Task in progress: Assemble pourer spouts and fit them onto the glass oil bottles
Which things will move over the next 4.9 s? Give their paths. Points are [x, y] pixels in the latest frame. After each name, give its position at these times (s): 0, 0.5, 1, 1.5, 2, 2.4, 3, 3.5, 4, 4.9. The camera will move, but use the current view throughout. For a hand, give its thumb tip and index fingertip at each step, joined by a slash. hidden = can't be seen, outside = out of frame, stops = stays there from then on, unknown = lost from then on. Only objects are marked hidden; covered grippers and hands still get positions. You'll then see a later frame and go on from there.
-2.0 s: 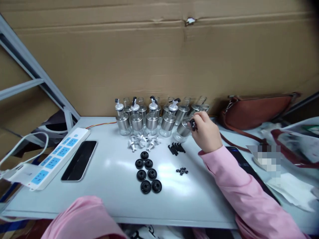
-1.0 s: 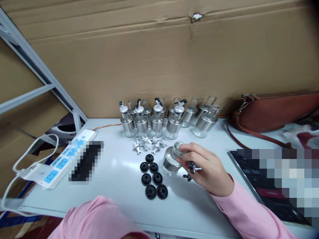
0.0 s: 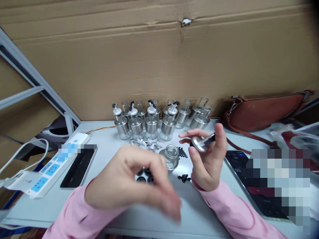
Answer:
glass oil bottle with steel sleeve: [169, 160] [168, 167] [169, 168] [170, 168] [171, 168] [171, 168] [172, 169] [174, 173] [187, 150] [192, 132]
assembled pourer spout with black lever: [200, 143] [193, 145] [182, 133] [177, 137] [177, 138] [177, 139] [178, 141] [179, 142] [213, 127] [202, 116]
right hand: [191, 148]/[215, 126] [188, 154]/[200, 141] [173, 154]/[188, 125] [173, 153]/[176, 134] [174, 152]/[175, 137] [175, 150]/[175, 137] [176, 151]/[176, 142] [178, 150]/[177, 145] [212, 132]/[218, 128] [195, 132]/[202, 121]

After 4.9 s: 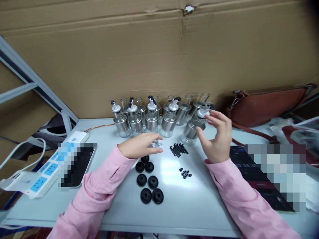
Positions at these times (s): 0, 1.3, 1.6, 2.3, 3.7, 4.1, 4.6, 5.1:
glass oil bottle with steel sleeve: [193, 129] [184, 122] stops
assembled pourer spout with black lever: [204, 112] [191, 105] stops
silver pourer spout body: hidden hidden hidden hidden [174, 151] [176, 144] [158, 154] [161, 158]
left hand: [162, 151]/[163, 142] [121, 127]/[119, 121] unknown
right hand: [196, 128]/[204, 117] [198, 128]/[207, 120] [197, 129]/[209, 120] [190, 136]/[188, 131] [178, 146]/[171, 143] [180, 142]/[174, 140] [180, 165]/[191, 170] [178, 163]/[178, 165]

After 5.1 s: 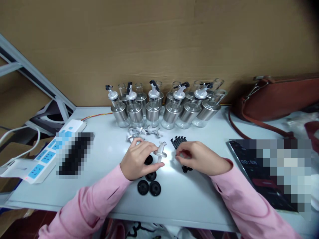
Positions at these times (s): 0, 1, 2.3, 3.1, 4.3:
silver pourer spout body: [160, 152] [162, 158] [165, 160] [165, 161] [174, 146]
small black spout tip cap: [176, 156] [171, 150] [173, 151] [173, 153] [180, 139]
left hand: [164, 164]/[158, 152] [166, 170]/[161, 156] [169, 173]/[163, 159] [169, 175]/[163, 160] [150, 159]/[152, 163]
right hand: [178, 157]/[178, 159] [173, 151]/[171, 149] [173, 151]/[166, 151] [173, 152]/[167, 153] [175, 143]/[170, 143]

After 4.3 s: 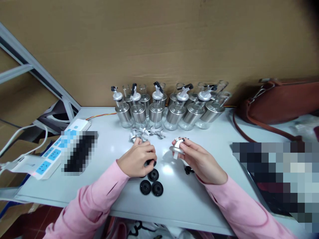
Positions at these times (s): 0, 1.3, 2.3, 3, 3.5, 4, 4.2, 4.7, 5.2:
silver pourer spout body: [177, 147] [174, 158] [176, 148] [169, 145] [166, 146] [164, 145] [164, 146] [168, 148] [167, 151]
black ribbed rubber stopper: [151, 162] [164, 152] [168, 155] [166, 153] [164, 152] [162, 153] [162, 153] [166, 156] [166, 158]
small black spout tip cap: [183, 139] [178, 148] [186, 144] [178, 138] hidden hidden hidden hidden hidden
left hand: [153, 159]/[154, 162] [159, 156]/[165, 152] [160, 160]/[164, 159] [160, 158]/[166, 149] [160, 157]/[162, 150] [160, 158]/[165, 140] [161, 160]/[167, 141] [165, 162]/[167, 146] [165, 162]/[167, 149]
right hand: [178, 143]/[173, 143] [174, 152]/[168, 153] [177, 145]/[173, 144] [173, 150]/[177, 146] [166, 157]/[165, 145] [165, 160]/[164, 142] [166, 160]/[163, 146] [169, 162]/[166, 149] [170, 162]/[166, 153]

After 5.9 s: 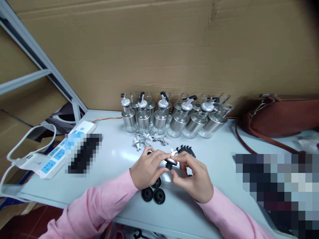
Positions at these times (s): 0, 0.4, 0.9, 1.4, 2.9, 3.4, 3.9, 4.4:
silver pourer spout body: [171, 158] [170, 156] [170, 157] [168, 162] [166, 169] [171, 155] [167, 160] [163, 161]
black ribbed rubber stopper: [169, 164] [168, 161] [169, 162] [168, 167] [167, 175] [170, 163] [166, 167] [161, 166]
small black spout tip cap: hidden hidden hidden hidden hidden [169, 145] [166, 152] [163, 151]
left hand: [169, 169]/[172, 156] [164, 166]/[173, 148] [164, 165]/[166, 159] [165, 171]/[164, 168] [163, 179]/[156, 178] [166, 168]/[170, 157] [169, 172]/[168, 161] [161, 168]/[165, 162]
right hand: [173, 169]/[171, 162] [173, 166]/[171, 157] [173, 168]/[173, 157] [174, 175]/[168, 164] [172, 182]/[167, 174] [172, 163]/[176, 163] [171, 164]/[173, 167] [181, 154]/[180, 160]

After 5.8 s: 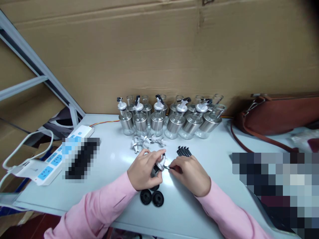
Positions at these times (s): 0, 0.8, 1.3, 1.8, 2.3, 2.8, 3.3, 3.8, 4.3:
silver pourer spout body: [161, 162] [164, 164] [162, 165] [161, 167] [162, 171] [161, 172] [163, 174] [162, 171] [177, 168]
black ribbed rubber stopper: [157, 168] [161, 169] [159, 169] [157, 172] [156, 175] [155, 176] [157, 179] [156, 175] [174, 173]
black plastic spout lever: [168, 168] [171, 156] [168, 158] [168, 160] [169, 165] [169, 166] [170, 163] [167, 162] [180, 156]
left hand: [157, 171]/[166, 152] [162, 171]/[168, 153] [161, 170]/[168, 151] [160, 174]/[167, 155] [161, 177]/[168, 157] [161, 179]/[169, 158] [160, 180]/[171, 156] [160, 177]/[169, 157] [168, 183]/[167, 150]
right hand: [172, 169]/[170, 171] [174, 159]/[177, 163] [169, 162]/[175, 168] [168, 165]/[174, 170] [171, 170]/[166, 170] [171, 170]/[162, 168] [168, 172]/[166, 172] [169, 173]/[165, 170] [176, 158]/[172, 161]

